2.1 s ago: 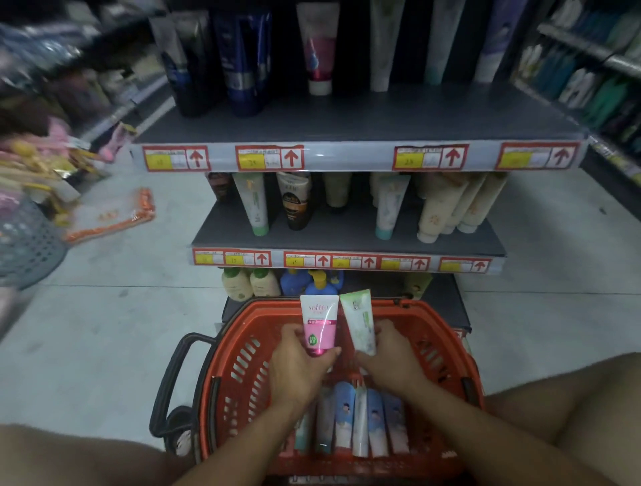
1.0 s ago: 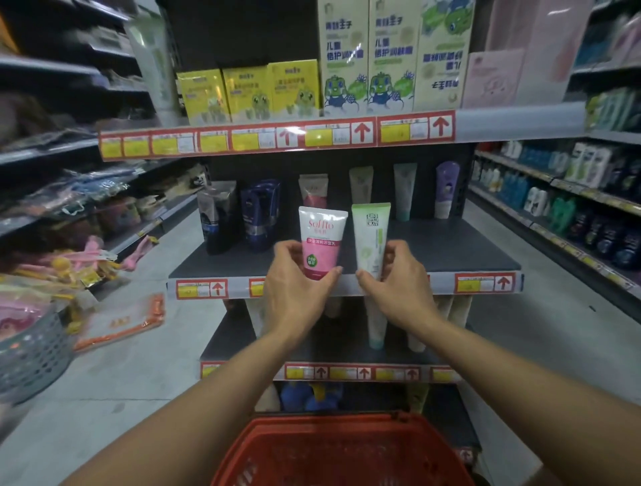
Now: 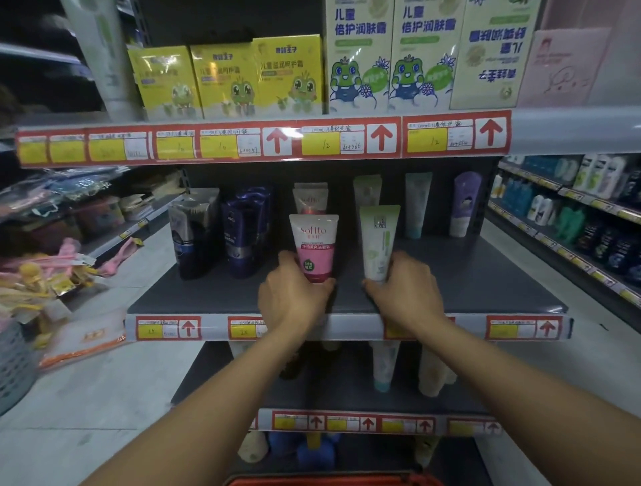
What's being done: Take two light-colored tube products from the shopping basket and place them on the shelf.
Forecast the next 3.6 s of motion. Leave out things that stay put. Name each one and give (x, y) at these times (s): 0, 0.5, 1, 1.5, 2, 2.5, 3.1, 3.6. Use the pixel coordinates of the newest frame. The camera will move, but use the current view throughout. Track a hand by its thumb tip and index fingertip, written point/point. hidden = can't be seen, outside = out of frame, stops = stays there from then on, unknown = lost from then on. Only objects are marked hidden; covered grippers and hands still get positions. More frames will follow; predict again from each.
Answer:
pink and white Softto tube: (314, 246) (309, 226) stops
green and white tube: (378, 243) (375, 222) (371, 217) stops
left hand: (335, 278)/(299, 263) (331, 258)/(295, 240) (332, 250)/(296, 239) (326, 247)/(302, 241) (327, 248)/(299, 240) (320, 256)/(289, 243) (310, 285)/(303, 258) (308, 346)/(301, 312)
right hand: (363, 282)/(383, 268) (361, 256)/(380, 242) (356, 251)/(378, 238) (360, 246)/(379, 241) (358, 248)/(378, 239) (370, 249)/(388, 235) (378, 271)/(380, 266) (351, 357)/(350, 351)

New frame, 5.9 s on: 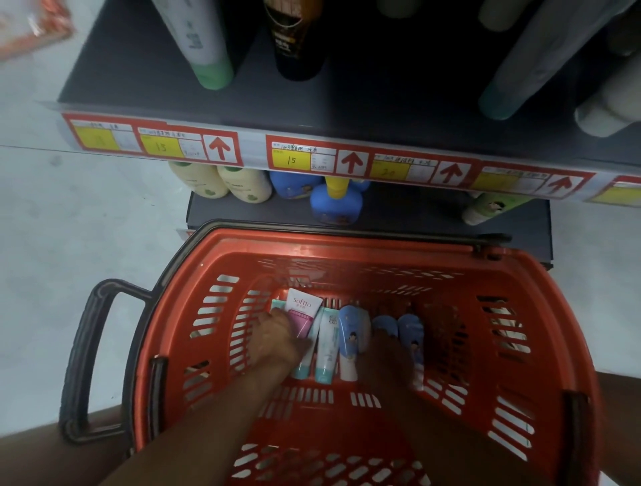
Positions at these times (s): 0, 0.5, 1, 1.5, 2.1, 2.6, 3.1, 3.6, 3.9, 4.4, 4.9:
pink and white Softto tube: (301, 313) (310, 319) (332, 328) (431, 278) hidden hidden hidden hidden hidden hidden hidden
green and white tube: hidden (373, 327) (433, 335) outside hidden hidden hidden hidden hidden hidden hidden
left hand: (314, 339)/(282, 316) (332, 331)/(295, 325) (348, 359)/(314, 330) (467, 374)/(374, 259) unknown
right hand: (366, 346)/(372, 333) (370, 347)/(373, 324) (393, 354)/(421, 317) (533, 322)/(591, 230) unknown

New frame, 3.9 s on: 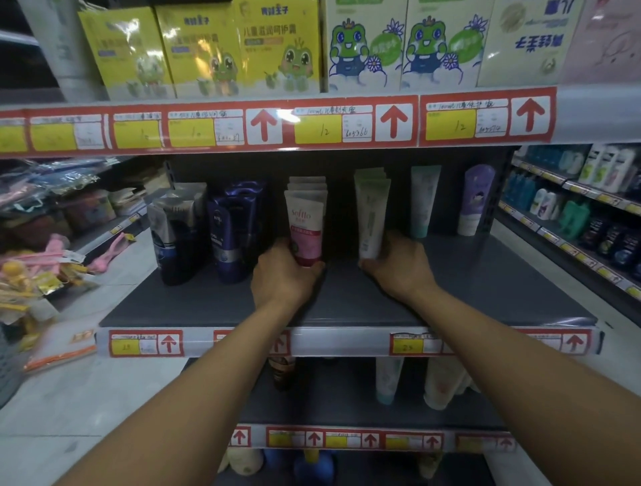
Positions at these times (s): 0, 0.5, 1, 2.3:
pink and white Softto tube: (306, 226) (306, 226) (306, 226) (304, 241)
left hand: (323, 259)/(301, 248) (323, 258)/(298, 250) (323, 258)/(299, 250) (305, 306)/(289, 280)
right hand: (358, 262)/(376, 236) (361, 263)/(377, 247) (362, 263)/(378, 246) (393, 290)/(403, 276)

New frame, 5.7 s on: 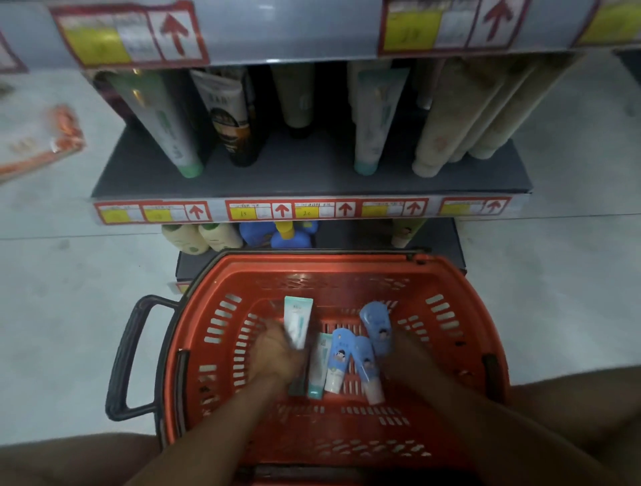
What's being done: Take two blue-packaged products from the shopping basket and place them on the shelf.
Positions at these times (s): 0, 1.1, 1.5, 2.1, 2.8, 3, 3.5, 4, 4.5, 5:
pale teal tube: (296, 322) (477, 92) outside outside outside outside outside outside outside outside
blue cartoon tube: (377, 327) (625, 56) outside outside outside outside outside outside outside outside
left hand: (311, 347)/(286, 333) (496, 177)/(441, 108) outside outside outside outside outside outside outside outside
right hand: (375, 358)/(383, 340) (570, 153)/(616, 105) outside outside outside outside outside outside outside outside

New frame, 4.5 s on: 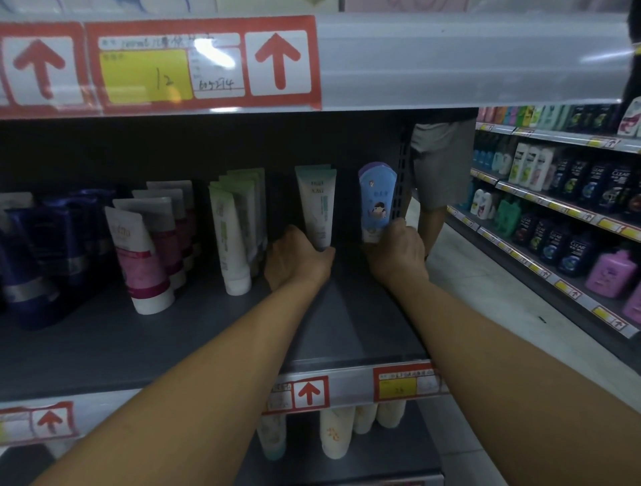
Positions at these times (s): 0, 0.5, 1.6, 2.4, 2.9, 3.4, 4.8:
pale teal tube: (317, 207) (318, 210) (319, 192) stops
left hand: (332, 247)/(298, 238) (335, 257)/(289, 237) (191, 418)/(184, 354) outside outside outside outside
right hand: (367, 246)/(391, 229) (362, 248)/(398, 228) (297, 391)/(311, 358) outside unknown

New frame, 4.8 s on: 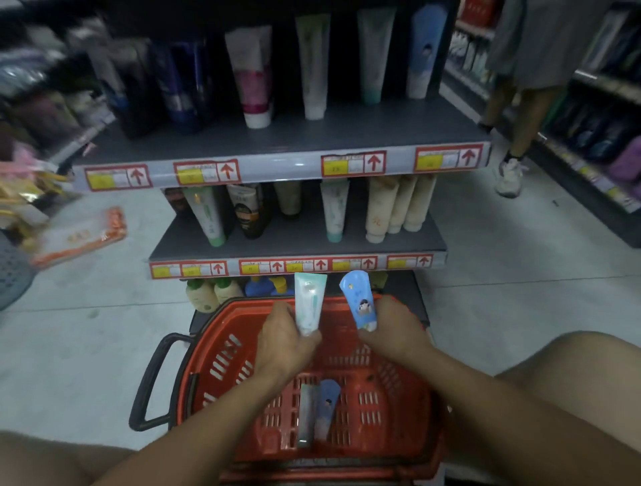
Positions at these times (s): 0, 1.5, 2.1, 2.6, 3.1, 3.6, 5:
pale teal tube: (309, 302) (390, 69) (384, 64) (379, 57) (380, 57) (379, 56) (381, 51)
blue cartoon tube: (360, 299) (452, 78) (443, 69) (431, 56) (428, 57) (429, 55) (432, 41)
left hand: (320, 334)/(298, 317) (405, 104)/(373, 84) (395, 105)/(363, 93) (390, 95)/(359, 87) (388, 97)/(362, 89) (387, 95)/(362, 88) (369, 113)/(364, 99)
right hand: (362, 332)/(374, 326) (430, 116)/(457, 95) (426, 108)/(444, 100) (416, 95)/(435, 87) (412, 98)/(434, 94) (416, 97)/(436, 95) (427, 86)/(439, 82)

